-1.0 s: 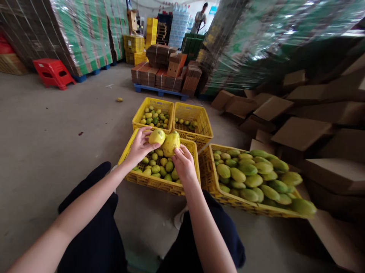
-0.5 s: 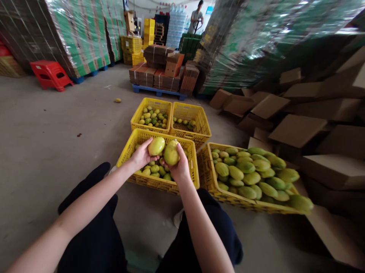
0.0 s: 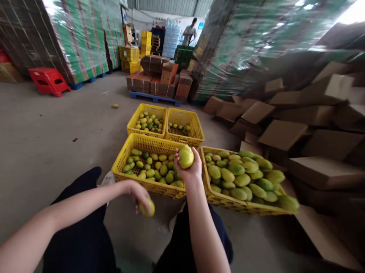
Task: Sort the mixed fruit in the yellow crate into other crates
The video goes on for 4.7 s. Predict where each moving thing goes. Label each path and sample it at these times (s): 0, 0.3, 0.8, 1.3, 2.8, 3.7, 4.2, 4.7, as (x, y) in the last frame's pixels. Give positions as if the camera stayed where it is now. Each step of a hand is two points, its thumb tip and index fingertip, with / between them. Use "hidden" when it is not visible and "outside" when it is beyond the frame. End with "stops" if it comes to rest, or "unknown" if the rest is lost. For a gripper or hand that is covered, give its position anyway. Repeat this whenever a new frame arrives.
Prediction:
small yellow papaya: (147, 207) (155, 136) hidden hidden hidden hidden hidden hidden
yellow-green papaya: (185, 157) (186, 159) (162, 169) (177, 131) hidden hidden hidden hidden
large green ridged papaya: hidden hidden hidden hidden hidden (190, 159) (182, 152) (168, 148)
left hand: (151, 214)/(149, 211) (144, 135)/(141, 134) (138, 179)/(139, 172) (130, 171)/(131, 166) (149, 151)/(147, 151) unknown
right hand: (190, 148)/(182, 147) (189, 151)/(182, 149) (162, 159)/(159, 162) (186, 133)/(182, 134) (185, 156)/(186, 158) (195, 154)/(186, 150) (191, 147)/(185, 147) (161, 152)/(170, 142)

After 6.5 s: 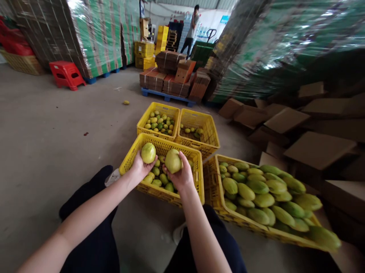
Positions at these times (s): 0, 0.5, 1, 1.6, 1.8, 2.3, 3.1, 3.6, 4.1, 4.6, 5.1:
large green ridged papaya: (173, 161) (176, 164) (174, 162) (170, 160) (171, 159) (171, 161) (172, 161) (175, 158) (180, 155) (179, 154) (178, 161)
yellow-green oblong papaya: (148, 153) (144, 153) (145, 153) (150, 154) (150, 153) (151, 154) (152, 154) (158, 154) (159, 151) (156, 150) (148, 152)
left hand: (143, 149)/(148, 147) (139, 147)/(147, 144) (140, 144)/(148, 146) (151, 144)/(151, 146) (148, 142)/(153, 146) (148, 143)/(155, 149) (150, 144)/(157, 147) (163, 163)/(156, 145) (162, 157)/(159, 144) (151, 144)/(158, 144) (146, 141)/(158, 145)

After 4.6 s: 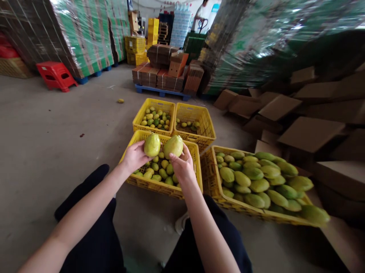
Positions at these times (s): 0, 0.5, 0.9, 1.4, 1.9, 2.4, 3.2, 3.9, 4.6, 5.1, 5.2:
large green ridged papaya: (173, 147) (173, 154) (177, 158) (174, 159) (171, 160) (171, 160) (152, 162) (154, 146) (152, 152) (143, 149) (144, 151)
yellow-green oblong papaya: (152, 145) (143, 148) (143, 148) (143, 148) (143, 149) (144, 149) (154, 151) (166, 154) (171, 154) (173, 155) (173, 159)
left hand: (146, 140)/(153, 138) (141, 137)/(153, 140) (140, 139)/(151, 135) (141, 139)/(150, 136) (142, 139)/(151, 135) (143, 139)/(151, 136) (153, 150)/(158, 143) (156, 148)/(158, 146) (164, 163)/(160, 146) (139, 138)/(151, 138) (140, 139)/(151, 136)
right hand: (169, 153)/(178, 141) (178, 147)/(175, 147) (183, 146)/(173, 147) (176, 148)/(169, 148) (177, 146)/(168, 149) (177, 147)/(169, 149) (154, 156)/(156, 148) (158, 159)/(171, 144) (168, 159)/(167, 145) (177, 147)/(170, 146) (176, 147)/(169, 146)

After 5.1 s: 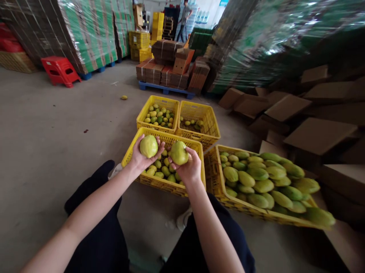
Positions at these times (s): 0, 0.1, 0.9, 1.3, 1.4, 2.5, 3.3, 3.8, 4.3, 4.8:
large green ridged papaya: (149, 146) (150, 148) (152, 152) (152, 156) (152, 157) (153, 154) (153, 151) (152, 146) (145, 145) (152, 152)
yellow-green oblong papaya: (179, 153) (179, 157) (174, 158) (175, 162) (175, 162) (176, 161) (179, 158) stops
left hand: (145, 135)/(158, 136) (146, 136)/(157, 134) (149, 140)/(157, 140) (156, 138)/(160, 147) (156, 140)/(161, 150) (154, 137)/(161, 143) (149, 139)/(157, 140) (148, 141)/(155, 135) (141, 137)/(155, 135) (149, 140)/(157, 136)
right hand: (184, 146)/(176, 144) (182, 145)/(175, 144) (181, 146)/(174, 147) (177, 148)/(170, 151) (177, 151)/(169, 153) (181, 147)/(174, 149) (182, 147)/(173, 146) stops

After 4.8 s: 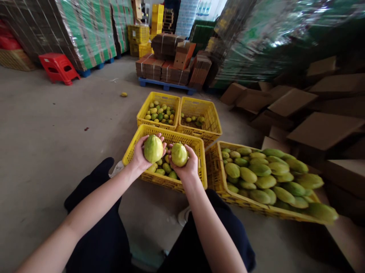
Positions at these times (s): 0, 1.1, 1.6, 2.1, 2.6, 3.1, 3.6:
large green ridged papaya: (153, 149) (156, 157) (155, 160) (165, 153) (179, 146) stops
yellow-green oblong papaya: (179, 155) hidden (150, 142) (149, 146) (154, 142) stops
left hand: (150, 136)/(158, 132) (151, 146)/(157, 143) (146, 134)/(152, 133) (147, 134)/(151, 138) (149, 132)/(156, 134) stops
right hand: (183, 144)/(177, 143) (167, 144)/(159, 142) (148, 165)/(150, 149) (158, 157)/(164, 145) (176, 147)/(186, 143) (182, 144)/(188, 145) (183, 143)/(182, 142)

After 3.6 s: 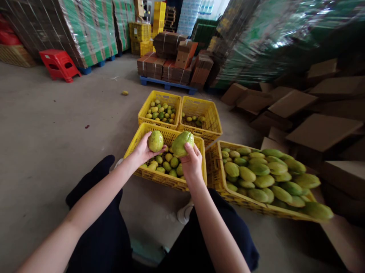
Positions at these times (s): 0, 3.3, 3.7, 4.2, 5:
large green ridged papaya: (183, 144) (191, 104) hidden hidden hidden
left hand: (152, 132)/(158, 134) (142, 170)/(142, 163) (141, 171)/(143, 165) (139, 170)/(140, 165) (141, 136)/(151, 135)
right hand: (186, 141)/(184, 140) (184, 154)/(186, 154) (165, 155)/(168, 152) (165, 151)/(164, 147) (152, 138)/(154, 135)

